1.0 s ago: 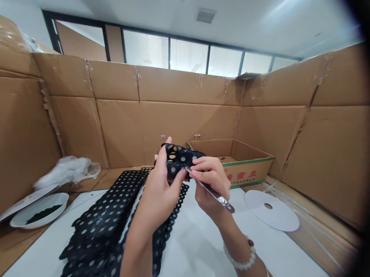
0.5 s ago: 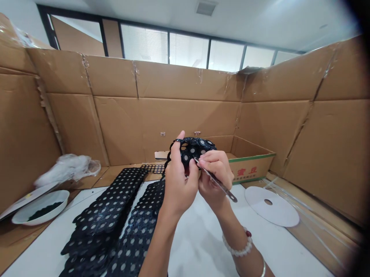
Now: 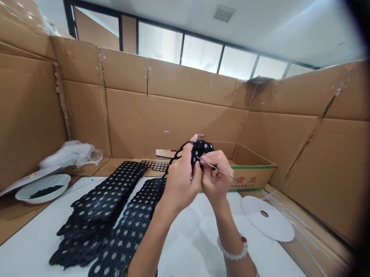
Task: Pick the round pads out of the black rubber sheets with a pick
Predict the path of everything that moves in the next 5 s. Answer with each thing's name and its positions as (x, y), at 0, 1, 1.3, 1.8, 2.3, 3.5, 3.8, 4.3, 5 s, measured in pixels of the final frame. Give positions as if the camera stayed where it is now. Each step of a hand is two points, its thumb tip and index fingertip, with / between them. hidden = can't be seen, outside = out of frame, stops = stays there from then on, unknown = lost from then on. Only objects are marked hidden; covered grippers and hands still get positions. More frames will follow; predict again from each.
black perforated rubber sheet: (194, 155) (192, 162) (193, 166) (191, 160) (197, 168) (170, 161) (179, 161) (178, 155) (184, 160)
flat metal pick: (214, 168) (224, 161) (231, 164) (218, 171) (227, 166) (203, 156) (212, 155) (227, 165) (211, 179)
left hand: (198, 162)/(196, 137) (203, 160)/(190, 136) (205, 163)/(195, 139) (204, 161)/(194, 137) (203, 164)/(197, 144) (168, 150)/(169, 138) (183, 158)/(174, 138) (184, 154)/(168, 127) (188, 159)/(184, 140)
right hand: (207, 158)/(201, 165) (205, 154)/(198, 159) (210, 156)/(204, 162) (203, 161)/(195, 162) (209, 158)/(201, 158) (198, 153)/(196, 164) (207, 147)/(203, 157) (208, 158)/(207, 160) (200, 167)/(195, 164)

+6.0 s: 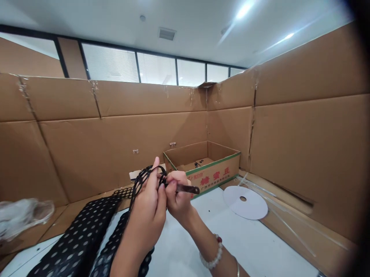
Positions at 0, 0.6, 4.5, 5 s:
black perforated rubber sheet: (148, 178) (155, 178) hidden (149, 197)
flat metal pick: (183, 188) (182, 177) (313, 229) (191, 180)
left hand: (163, 183)/(157, 159) (157, 176)/(148, 155) unknown
right hand: (171, 181)/(166, 182) (159, 174)/(162, 173) (277, 209)/(265, 204) (159, 162)/(164, 173)

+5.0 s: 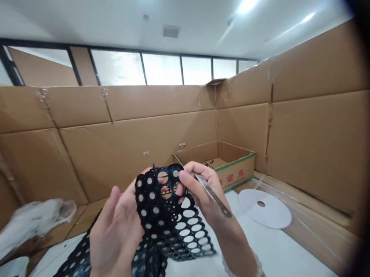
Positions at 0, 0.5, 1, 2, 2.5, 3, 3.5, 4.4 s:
black perforated rubber sheet: (168, 212) (162, 224) (149, 234) (144, 242) (154, 222) (156, 218) (155, 237) (147, 230)
flat metal pick: (212, 194) (191, 213) (206, 208) (181, 233) (177, 229) (181, 212) (177, 211) (188, 185)
round black pad: (176, 174) (163, 185) (148, 188) (151, 188) (161, 180) (164, 182) (162, 186) (158, 194)
left hand: (127, 184)/(149, 176) (149, 197)/(148, 188) (145, 190)/(144, 198) (145, 191)/(144, 201) (155, 190)/(158, 200) (159, 194)/(159, 209) (152, 189)/(149, 192) (153, 199)/(156, 201)
right hand: (176, 173)/(182, 185) (165, 183)/(164, 187) (178, 182)/(171, 167) (151, 212)/(164, 225) (163, 193)/(165, 211) (163, 183)/(169, 197) (158, 191)/(156, 197) (167, 186)/(178, 189)

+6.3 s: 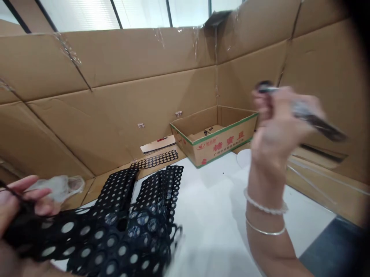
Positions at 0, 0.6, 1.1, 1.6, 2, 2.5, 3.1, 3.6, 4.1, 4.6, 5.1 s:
black perforated rubber sheet: hidden (99, 211) (95, 199) (152, 187) (158, 173) (158, 175) (152, 188) (152, 189) (159, 191) (176, 189) (158, 178)
flat metal pick: (302, 113) (236, 116) (279, 124) (208, 125) (188, 144) (240, 120) (164, 178) (160, 180) (171, 165) (199, 140) (203, 120)
round black pad: hidden hidden hidden hidden (138, 133) (131, 134) (123, 140) (129, 140) (140, 141) (165, 142) hidden
round black pad: hidden hidden hidden hidden (148, 132) (147, 132) (141, 137) (142, 134) (153, 139) (149, 140) (145, 142)
right hand: (271, 89)/(276, 102) (211, 108)/(216, 118) (240, 97)/(249, 109) (187, 114)/(178, 116) (158, 135)/(155, 142) (236, 107)/(218, 91) (139, 185)/(140, 182) (140, 175)/(137, 175) (148, 156)/(149, 160) (178, 136)/(175, 140) (196, 119)/(197, 122)

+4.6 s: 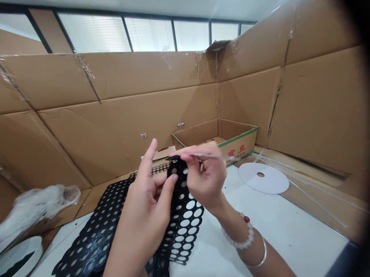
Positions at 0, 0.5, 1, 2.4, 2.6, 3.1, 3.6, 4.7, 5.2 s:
black perforated rubber sheet: (183, 206) (165, 193) (158, 195) (168, 193) (166, 197) (173, 190) (176, 190) (179, 185) (172, 186)
flat metal pick: (207, 156) (207, 134) (173, 178) (183, 164) (183, 169) (202, 146) (234, 128) (189, 143) (187, 162)
round black pad: (157, 154) (153, 155) (145, 152) (160, 155) (161, 155) (172, 151) (213, 124) hidden hidden
round black pad: hidden hidden hidden hidden hidden hidden (168, 166) hidden (165, 149)
left hand: (179, 173)/(156, 140) (151, 165)/(150, 158) (144, 160)/(140, 150) (161, 168)/(155, 151) (162, 165)/(158, 151) (169, 168)/(168, 152) (165, 161)/(171, 158) (164, 158)/(160, 150) (165, 168)/(159, 146)
right hand: (187, 152)/(184, 156) (200, 132)/(200, 135) (156, 176)/(156, 178) (162, 161)/(166, 168) (165, 163)/(164, 167) (181, 145)/(181, 151) (219, 121)/(218, 129) (170, 151)/(172, 156) (166, 161)/(165, 166)

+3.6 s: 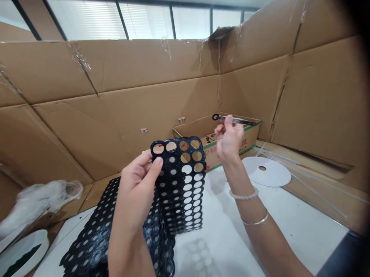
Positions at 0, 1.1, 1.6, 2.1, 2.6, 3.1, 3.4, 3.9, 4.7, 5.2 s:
black perforated rubber sheet: (180, 183) (182, 179) (176, 180) (177, 178) (183, 187) (172, 181) (164, 163) (170, 180) (170, 173) (178, 172)
flat metal pick: (238, 121) (195, 135) (193, 154) (185, 165) (196, 144) (210, 128) (201, 129) (179, 151) (178, 165) (187, 156)
round black pad: hidden hidden (156, 145) (165, 146) (173, 148) hidden hidden hidden hidden hidden
round black pad: (172, 159) hidden (168, 142) (166, 143) (164, 143) (162, 144) (149, 143) (155, 143) (162, 139) (170, 139)
left hand: (169, 154)/(174, 151) (167, 152)/(162, 144) (169, 162)/(162, 139) (181, 164)/(170, 140) (186, 164)/(183, 148) (163, 160)/(161, 148) (154, 156)/(153, 149) (157, 157)/(152, 145) (169, 150)/(157, 138) (179, 151)/(166, 138)
right hand: (223, 113)/(221, 122) (175, 143)/(177, 149) (170, 154)/(170, 159) (170, 156)/(165, 162) (180, 144)/(177, 147) (207, 125)/(208, 128) (184, 133)/(183, 135) (166, 150)/(168, 155) (171, 157)/(162, 157) (177, 146)/(171, 150)

